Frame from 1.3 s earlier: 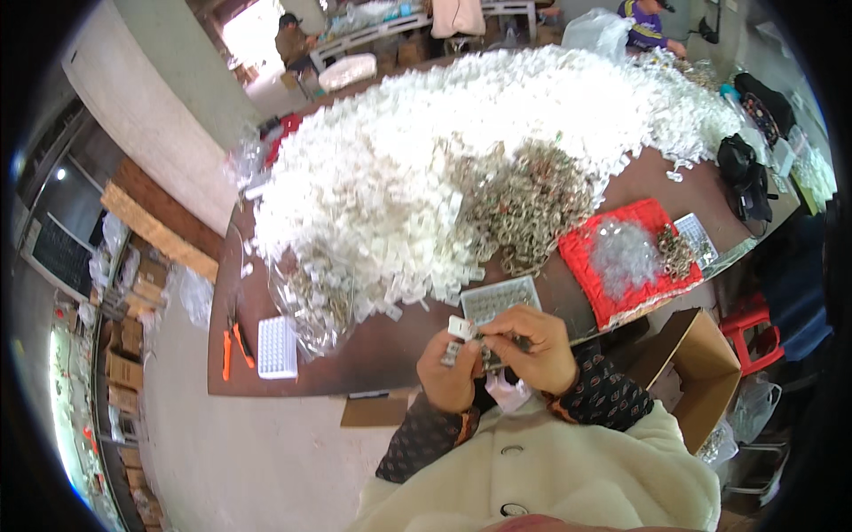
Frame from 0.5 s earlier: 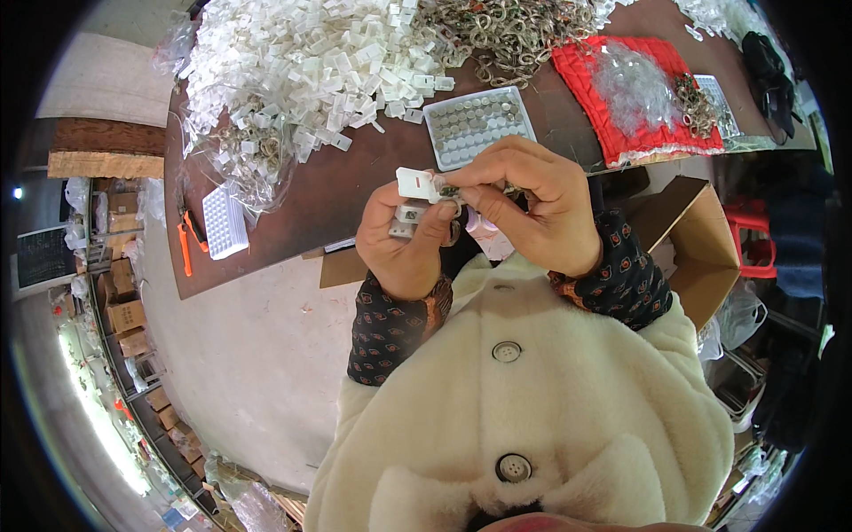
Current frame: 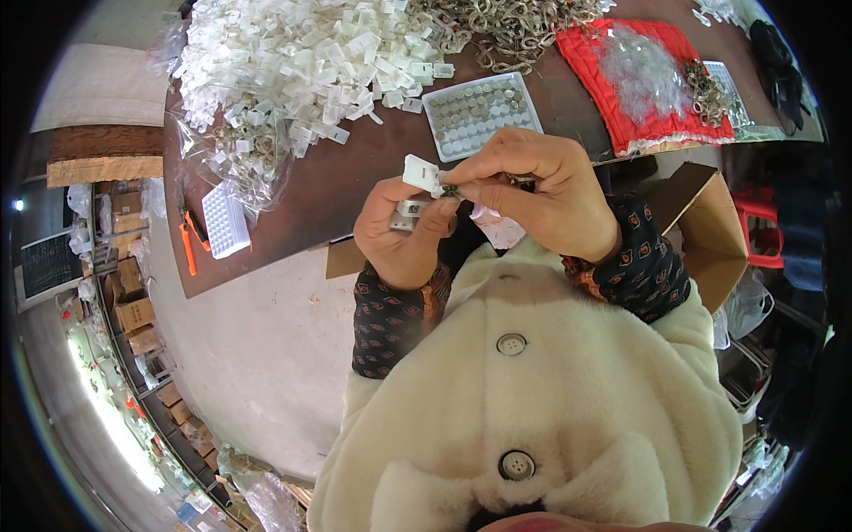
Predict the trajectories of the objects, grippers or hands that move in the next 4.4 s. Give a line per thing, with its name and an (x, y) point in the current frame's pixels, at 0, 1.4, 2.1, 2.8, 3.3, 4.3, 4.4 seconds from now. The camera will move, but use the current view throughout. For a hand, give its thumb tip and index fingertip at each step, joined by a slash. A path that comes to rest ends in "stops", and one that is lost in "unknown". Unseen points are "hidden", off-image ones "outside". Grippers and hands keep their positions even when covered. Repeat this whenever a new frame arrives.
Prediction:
white plastic battery case: (423, 176) (412, 175) (418, 172) (412, 173) (395, 180) (392, 194) (390, 192)
coiled LED wire with circuit board: (455, 192) (450, 223) (459, 211) (449, 218) (439, 223) (430, 219) (430, 220)
left hand: (447, 199)/(424, 180) (415, 197)/(409, 187) (410, 190)/(420, 179) (400, 192)/(415, 180) (400, 200)/(392, 188) (398, 211)/(382, 202) (395, 211)/(381, 201)
right hand: (475, 193)/(457, 179) (452, 200)/(455, 182) (472, 143)/(458, 128) (455, 143)/(445, 131) (438, 203)/(430, 193) (433, 201)/(438, 187) (434, 203)/(439, 189)

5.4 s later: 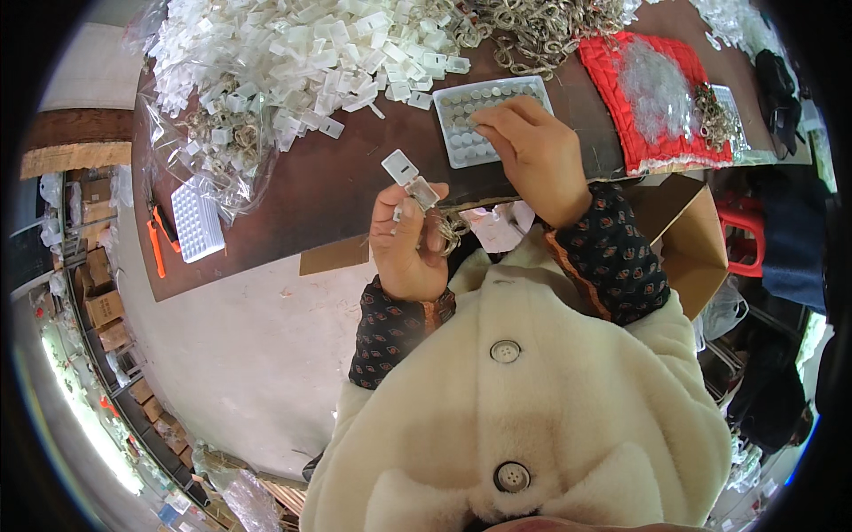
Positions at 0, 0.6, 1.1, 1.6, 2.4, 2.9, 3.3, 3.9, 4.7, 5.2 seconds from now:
white plastic battery case: (410, 180) (421, 178) (431, 179) (436, 170) (418, 168) (425, 172) (425, 177) (458, 207) (492, 193) (526, 181)
coiled LED wire with circuit board: (450, 233) (448, 232) (459, 238) (458, 230) (445, 223) (449, 225) (456, 241) (476, 258) (500, 243) (528, 233)
left hand: (399, 197)/(416, 186) (415, 205)/(414, 189) (429, 212)/(425, 196) (431, 201)/(432, 185) (415, 191)/(413, 178) (420, 198)/(414, 183) (415, 203)/(423, 192) (436, 205)/(449, 192) (467, 181)/(489, 182) (505, 185)/(518, 174)
right hand: (487, 131)/(480, 117) (468, 176)/(459, 161) (473, 204)/(448, 187) (470, 197)/(448, 181) (464, 153)/(441, 130) (458, 168)/(447, 159) (460, 211)/(445, 191) (472, 218)/(463, 204) (518, 209)/(517, 195) (563, 207)/(563, 179)

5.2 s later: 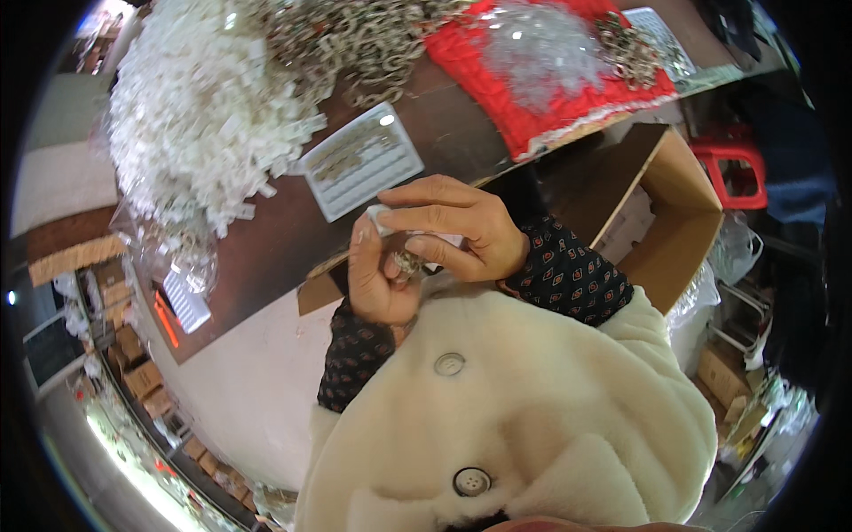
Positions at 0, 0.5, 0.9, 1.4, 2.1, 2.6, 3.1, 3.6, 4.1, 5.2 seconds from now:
white plastic battery case: (379, 218) (395, 220) (394, 224) (367, 242) (361, 238) (346, 257) (333, 258) (321, 269) (228, 279) hidden
coiled LED wire with circuit board: (406, 262) (422, 257) (414, 258) (389, 275) (388, 266) (376, 262) (372, 264) (354, 266) (259, 262) hidden
coiled LED wire with circuit board: hidden hidden hidden hidden hidden (436, 94) (444, 89) (406, 148) (359, 228) (360, 247)
left hand: (367, 227)/(385, 209) (378, 225)/(386, 210) (371, 230)/(383, 214) (359, 254)/(359, 234) (341, 244)/(350, 219) (335, 239)/(343, 239) (344, 242)/(350, 242) (339, 246)/(342, 238) (237, 252)/(231, 246) (291, 230)/(273, 224)
right hand: (421, 232)/(402, 209) (543, 116)/(547, 108) (534, 99)/(532, 90) (380, 231)/(377, 227) (396, 147)/(378, 139) (458, 85)/(455, 76) (433, 76)/(437, 66) (370, 240)/(333, 207) (370, 225)/(351, 215) (360, 237)/(347, 227)

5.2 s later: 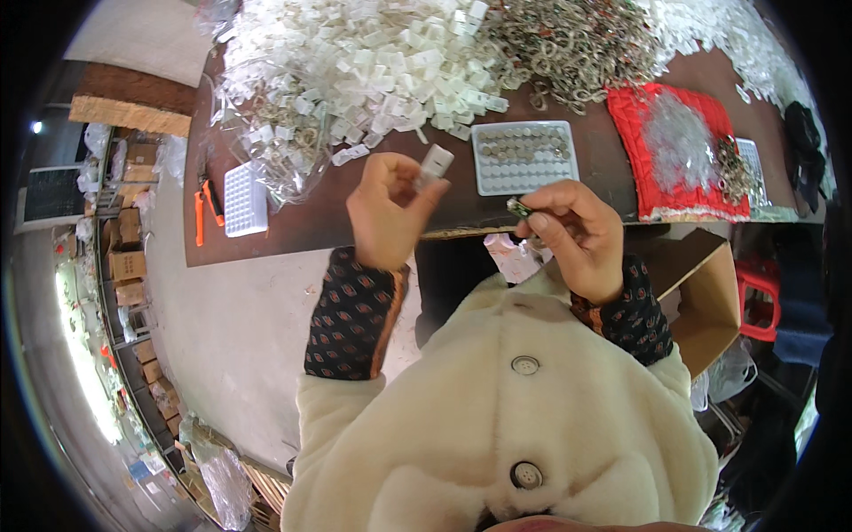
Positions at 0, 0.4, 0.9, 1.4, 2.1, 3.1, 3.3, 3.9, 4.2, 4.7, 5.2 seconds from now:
coiled LED wire with circuit board: (530, 229) (539, 229) (544, 235) (521, 239) (503, 247) (478, 233) (491, 241) (489, 241) (495, 249) (488, 238) (491, 253)
white plastic battery case: (433, 168) (485, 192) (473, 204) (461, 197) (467, 211) (434, 190) (461, 191) (477, 188) (484, 189) (474, 187) (477, 191)
left hand: (433, 183)/(419, 168) (489, 210)/(492, 184) (492, 228)/(486, 205) (476, 224)/(454, 212) (477, 229)/(452, 219) (433, 211)/(431, 197) (450, 211)/(453, 199) (466, 214)/(469, 198) (471, 217)/(475, 201) (459, 202)/(467, 192) (466, 215)/(469, 201)
right hand: (534, 220)/(527, 206) (543, 212)/(536, 196) (524, 223)/(517, 214) (501, 237)/(495, 215) (500, 237)/(508, 215) (530, 201)/(528, 186) (537, 162)/(532, 146) (506, 211)/(500, 200) (508, 218)/(494, 203) (520, 166)/(508, 148) (502, 209)/(494, 197)

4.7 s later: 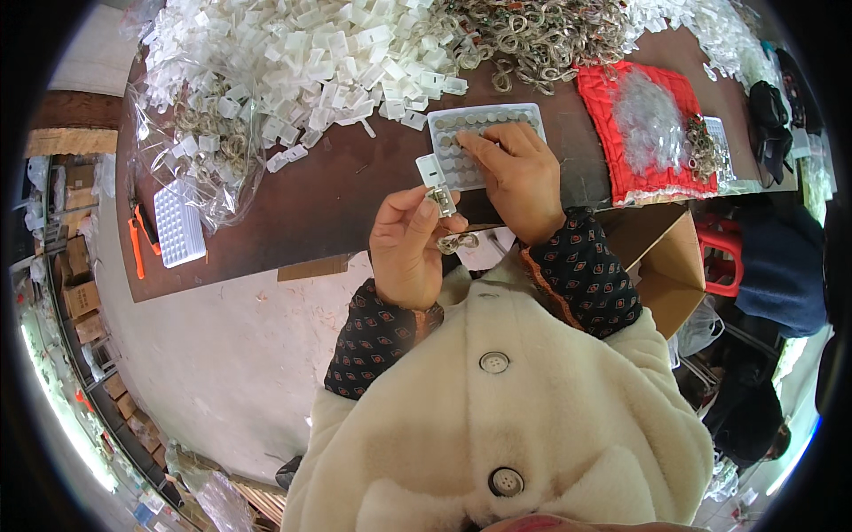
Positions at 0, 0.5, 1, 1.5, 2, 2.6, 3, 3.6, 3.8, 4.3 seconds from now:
coiled LED wire with circuit board: (455, 242) (463, 260) (464, 290) (461, 278) (484, 265) (515, 265) (511, 269) (514, 270) (547, 265) (554, 268)
white plastic battery case: (435, 185) (440, 191) (473, 223) (459, 239) (489, 223) (512, 225) (510, 228) (516, 230) (558, 226) (570, 233)
left hand: (419, 204)/(427, 191) (430, 221)/(432, 204) (443, 234)/(457, 232) (430, 232)/(458, 210) (464, 222)/(485, 213) (494, 217)/(508, 226) (492, 222)/(504, 220) (503, 225)/(510, 217) (542, 225)/(549, 205) (553, 228)/(555, 209)
right hand: (483, 154)/(470, 136) (473, 211)/(465, 201) (481, 207)/(468, 193) (484, 252)/(477, 248) (529, 244)/(527, 219) (643, 176)/(648, 162) (650, 158)/(653, 151) (663, 154)/(659, 149) (643, 194)/(644, 189) (596, 235)/(598, 229)

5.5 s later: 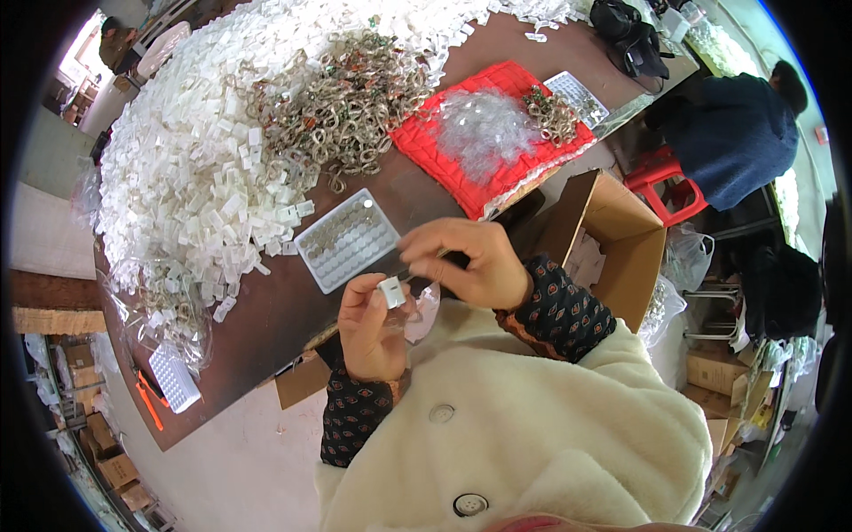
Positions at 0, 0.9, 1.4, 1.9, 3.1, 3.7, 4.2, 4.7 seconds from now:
white plastic battery case: (390, 293) (381, 307) hidden hidden hidden hidden hidden hidden
coiled LED wire with circuit board: hidden (417, 85) (433, 279) (485, 256) (590, 181) (708, 119) (676, 135) (522, 101)
left hand: (375, 295)/(380, 276) (370, 298)/(382, 293) (420, 278)/(419, 269) (472, 246)/(474, 240) (252, 226)/(247, 222) (207, 240)/(196, 221) (194, 227)/(199, 226) (202, 260)/(201, 264)
right hand: (421, 259)/(417, 247) (412, 99)/(409, 89) (439, 289)/(428, 264) (509, 251)/(501, 239) (596, 172)/(595, 166) (713, 114)/(712, 112) (679, 127)/(678, 123) (536, 107)/(531, 99)

